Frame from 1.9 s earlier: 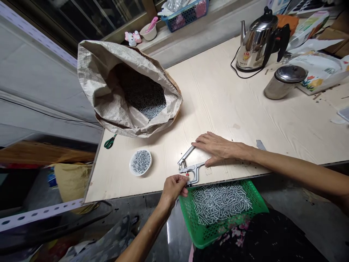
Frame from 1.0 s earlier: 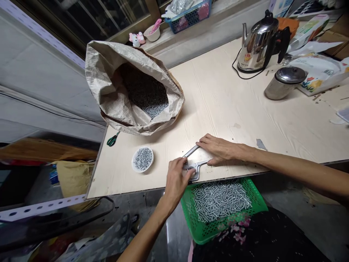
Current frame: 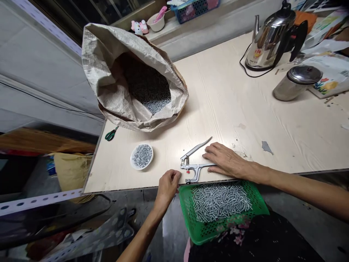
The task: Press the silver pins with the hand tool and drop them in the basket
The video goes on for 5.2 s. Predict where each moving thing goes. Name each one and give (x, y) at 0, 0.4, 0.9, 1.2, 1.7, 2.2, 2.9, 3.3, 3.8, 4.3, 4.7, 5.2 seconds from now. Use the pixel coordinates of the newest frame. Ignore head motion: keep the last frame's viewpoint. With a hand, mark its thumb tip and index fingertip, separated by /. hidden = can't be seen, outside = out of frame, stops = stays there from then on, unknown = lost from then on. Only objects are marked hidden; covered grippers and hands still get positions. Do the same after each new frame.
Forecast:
silver hand press pliers: (195, 163) (195, 161) (196, 161) (195, 159) (195, 160) (196, 162) (196, 162) (198, 163) (198, 162) (199, 163) (199, 164) (208, 158)
left hand: (180, 171)/(180, 178) (173, 179)/(174, 179) (167, 182)/(170, 184) (175, 177)/(175, 178) (188, 172)/(189, 173) (190, 173)/(189, 177) (191, 174)/(189, 178) (190, 175)/(189, 179) (191, 175)/(190, 179) (191, 175)/(190, 178) (195, 171)/(192, 168) (209, 165)/(208, 152)
right hand: (208, 168)/(205, 159) (207, 158)/(207, 161) (214, 161)/(208, 164) (213, 160)/(208, 161) (212, 160)/(207, 162) (210, 160)/(209, 165) (201, 148)/(196, 147) (205, 145)/(205, 148) (203, 150)/(202, 146) (214, 171)/(202, 145) (213, 168)/(203, 148) (219, 163)/(215, 153)

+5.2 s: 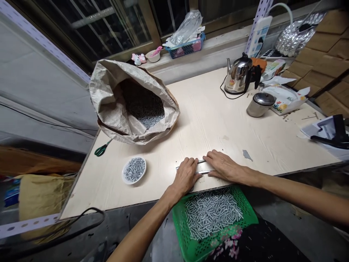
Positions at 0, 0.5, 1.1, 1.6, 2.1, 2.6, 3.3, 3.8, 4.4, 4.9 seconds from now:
silver hand press pliers: (200, 167) (189, 169) (187, 171) (184, 174) (184, 174) (184, 174) (184, 174) (185, 172) (182, 172) (182, 173)
small silver pin: hidden hidden hidden hidden hidden hidden (139, 185) (170, 179) (176, 183) (178, 184)
left hand: (200, 174)/(200, 162) (191, 166)/(186, 156) (185, 183)/(186, 184) (170, 193)/(171, 188) (130, 180)/(131, 175) (127, 184)/(129, 178) (139, 188)/(143, 185) (168, 182)/(172, 179) (176, 181)/(177, 186) (180, 183)/(180, 187)
right hand: (209, 172)/(205, 163) (202, 169)/(195, 156) (212, 178)/(207, 168) (212, 181)/(208, 170) (211, 183)/(208, 173) (211, 184)/(208, 175) (208, 179)/(203, 172) (192, 172)/(189, 169) stops

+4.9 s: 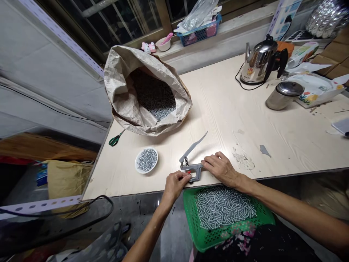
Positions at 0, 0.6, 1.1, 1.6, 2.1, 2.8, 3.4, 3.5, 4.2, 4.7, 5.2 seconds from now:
silver hand press pliers: (194, 164) (197, 167) (197, 167) (198, 167) (198, 167) (200, 167) (201, 167) (201, 168) (201, 168) (203, 166) (199, 160)
left hand: (192, 175)/(191, 179) (197, 178)/(190, 185) (198, 177)/(192, 185) (199, 176)/(194, 185) (198, 175)/(195, 183) (200, 175)/(195, 184) (200, 175)/(196, 182) (200, 175)/(196, 181) (195, 175)/(192, 178) (202, 171)/(205, 153) (201, 165)/(198, 154)
right hand: (206, 163)/(203, 164) (205, 169)/(208, 170) (207, 169)/(208, 171) (209, 169)/(210, 174) (208, 168)/(210, 172) (209, 149)/(205, 147) (211, 149)/(209, 153) (209, 153)/(209, 153) (210, 173)/(207, 152) (213, 167)/(204, 153) (209, 164)/(202, 149)

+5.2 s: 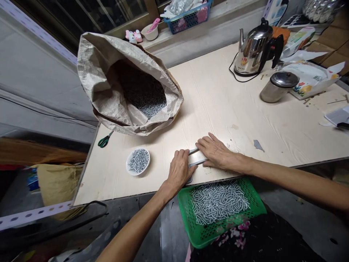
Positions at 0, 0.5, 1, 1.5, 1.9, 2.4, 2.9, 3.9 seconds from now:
silver hand press pliers: (192, 159) (193, 161) (182, 163) (186, 159) (185, 159) (183, 160) (182, 163) (184, 163)
left hand: (194, 164)/(191, 153) (194, 163)/(192, 162) (167, 162)/(168, 159) (167, 168)/(169, 170) (174, 168)/(176, 170) (209, 184)/(206, 169) (201, 175)/(196, 160) (143, 159)/(146, 158)
right hand: (202, 162)/(195, 147) (198, 159)/(202, 160) (195, 169)/(193, 160) (196, 159)/(198, 161) (193, 153)/(193, 151) (191, 144)/(188, 143) (188, 145)/(189, 145) (195, 163)/(194, 161)

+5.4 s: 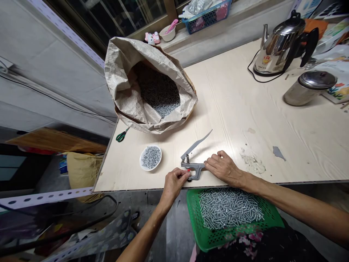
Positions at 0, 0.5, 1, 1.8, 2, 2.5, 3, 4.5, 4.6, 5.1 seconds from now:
small silver pin: hidden hidden hidden hidden hidden hidden hidden (168, 165) (176, 170) (184, 173)
left hand: (191, 173)/(191, 175) (192, 177)/(190, 182) (192, 177)/(188, 185) (207, 165)/(204, 163) (204, 164)/(203, 159) (187, 171)/(182, 177) (190, 180)/(191, 185) (166, 166)/(167, 165) (177, 170)/(175, 169) (186, 172)/(184, 175)
right hand: (208, 164)/(208, 168) (205, 171)/(203, 158) (207, 170)/(197, 149) (208, 161)/(209, 162) (208, 164)/(207, 159) (202, 167)/(203, 163) (202, 164)/(205, 166) stops

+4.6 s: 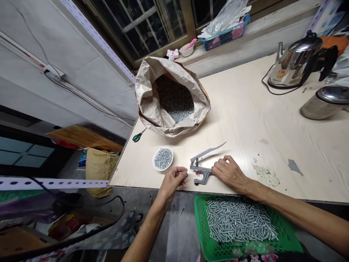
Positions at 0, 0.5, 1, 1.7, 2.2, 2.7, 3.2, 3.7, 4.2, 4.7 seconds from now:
silver hand press pliers: (204, 167) (204, 167) (204, 167) (203, 170) (204, 170) (205, 171) (206, 171) (212, 168) (210, 166) (203, 169)
small silver pin: (187, 172) (195, 176) (197, 177) (197, 183) (198, 183) (198, 183) (198, 184) hidden hidden hidden
left hand: (188, 171)/(186, 170) (197, 174)/(194, 177) (200, 178)/(196, 179) (202, 183)/(196, 185) (201, 182)/(197, 184) (201, 183)/(198, 184) (201, 182)/(197, 186) (218, 174)/(221, 157) (215, 168)/(213, 159) (198, 178)/(190, 184)
right hand: (215, 167)/(216, 172) (214, 168)/(217, 173) (215, 168)/(217, 173) (210, 165)/(207, 160) (208, 150)/(207, 153) (219, 179)/(211, 151) (219, 174)/(216, 161) (223, 176)/(217, 158) (220, 171)/(216, 159) (216, 171)/(217, 170)

